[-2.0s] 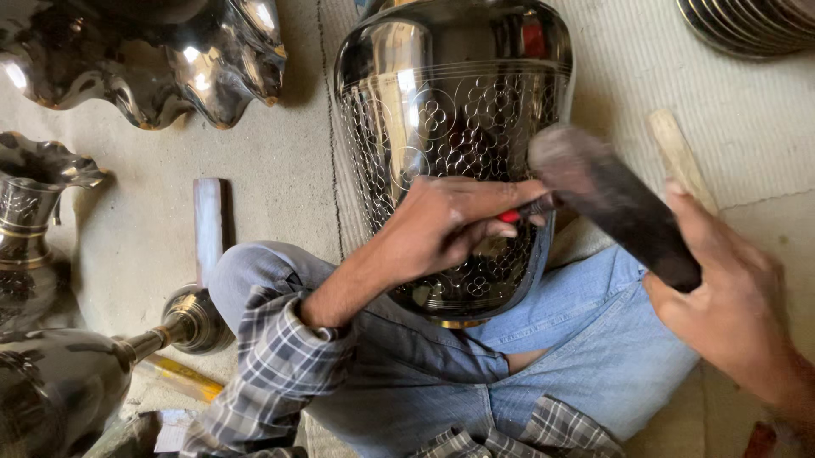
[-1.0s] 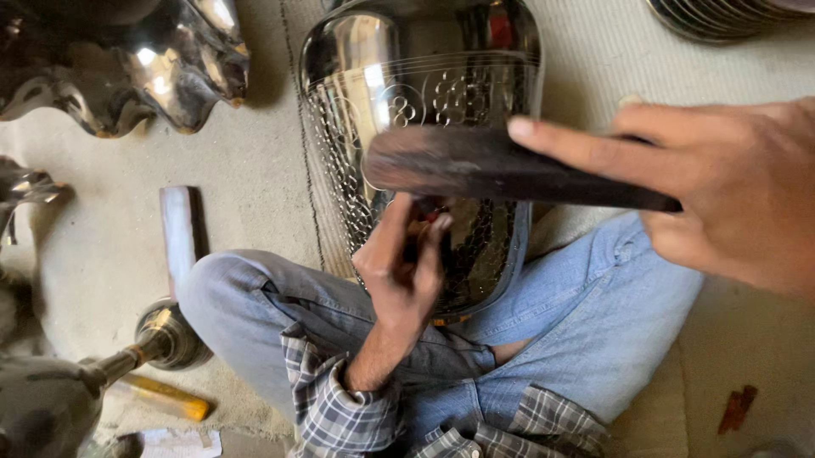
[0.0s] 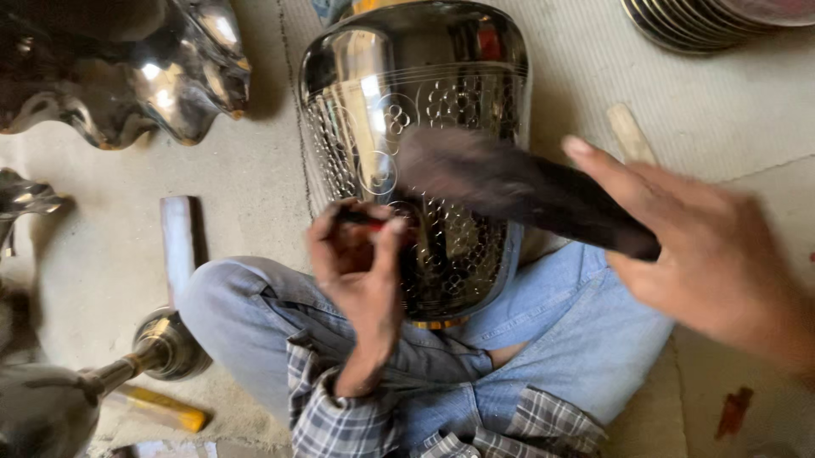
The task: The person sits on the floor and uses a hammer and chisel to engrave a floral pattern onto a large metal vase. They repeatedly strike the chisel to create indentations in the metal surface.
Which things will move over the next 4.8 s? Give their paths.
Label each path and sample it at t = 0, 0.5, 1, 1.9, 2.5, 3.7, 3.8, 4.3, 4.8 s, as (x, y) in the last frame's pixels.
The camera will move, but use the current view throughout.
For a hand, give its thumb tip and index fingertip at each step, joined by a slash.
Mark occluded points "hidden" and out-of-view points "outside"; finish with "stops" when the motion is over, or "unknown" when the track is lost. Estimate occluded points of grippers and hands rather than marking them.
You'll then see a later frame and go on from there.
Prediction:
dark wooden mallet stick: (532, 191) (523, 361) (512, 326) (512, 326) (512, 326) (512, 326) (512, 326) (512, 326) (508, 361)
small chisel with red band: (369, 224) (330, 255) (330, 270) (340, 261) hidden hidden hidden (134, 273) (239, 253)
grey stone block: hidden hidden hidden hidden hidden (59, 263) (71, 266) (78, 227) (100, 240)
left hand: (389, 223)/(346, 201) (357, 255)/(311, 233) (352, 272)/(306, 251) (356, 261)/(319, 238) (611, 391)/(613, 326) (2, 249)/(41, 237) (4, 263)/(56, 248) (43, 222)/(64, 223) (157, 264)/(131, 265)
right hand: (603, 236)/(575, 153) (488, 400)/(517, 329) (757, 348)/outside (626, 301)/(677, 246) (659, 322)/(767, 263) (626, 271)/(644, 218) (619, 274)/(628, 227) (597, 288)/(650, 237) (518, 351)/(504, 309)

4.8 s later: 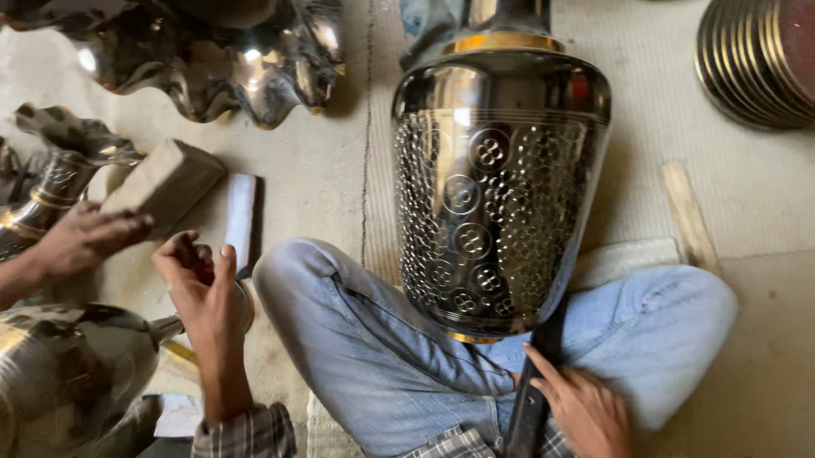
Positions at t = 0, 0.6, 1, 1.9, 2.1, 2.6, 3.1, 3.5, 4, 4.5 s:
dark wooden mallet stick: (535, 388) (691, 366) (743, 334) (705, 250) (777, 219) (655, 235) (662, 285) (683, 315) (646, 241) (650, 197)
small chisel with red band: (293, 238) (452, 239) (490, 220) (497, 228) (502, 226) (521, 231) (546, 257) (551, 273) (503, 238) (479, 243)
left hand: (221, 235)/(198, 232) (467, 251)/(452, 213) (504, 232)/(496, 184) (506, 239)/(504, 196) (509, 239)/(505, 197) (517, 244)/(531, 204) (530, 262)/(574, 242) (527, 263)/(585, 262) (502, 250)/(510, 211) (489, 251)/(480, 215)
right hand: (530, 379)/(522, 335) (642, 413)/(720, 355) (617, 410)/(640, 362) (655, 311)/(707, 248) (669, 313)/(680, 289) (679, 292)/(677, 198) (642, 339)/(687, 285) (623, 348)/(674, 314) (673, 298)/(676, 203) (699, 262)/(678, 171)

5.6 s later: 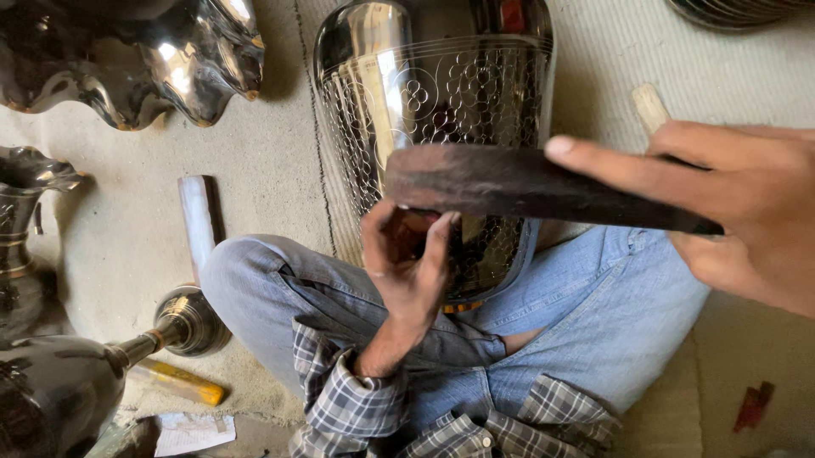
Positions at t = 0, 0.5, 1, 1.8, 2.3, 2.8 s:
dark wooden mallet stick: (548, 186) (721, 133) (598, 194) (605, 255) (625, 189) (691, 158)
small chisel with red band: (418, 219) (472, 195) (492, 203) (523, 241) (496, 215) (479, 209)
left hand: (448, 217)/(407, 188) (475, 208)/(473, 161) (484, 211)/(502, 171) (494, 231)/(556, 225) (477, 220)/(514, 186) (483, 216)/(489, 180)
right hand: (651, 205)/(564, 146) (679, 224)/(691, 211) (651, 255)/(634, 174) (618, 310)/(648, 270) (645, 259)/(692, 177) (685, 244)/(715, 207)

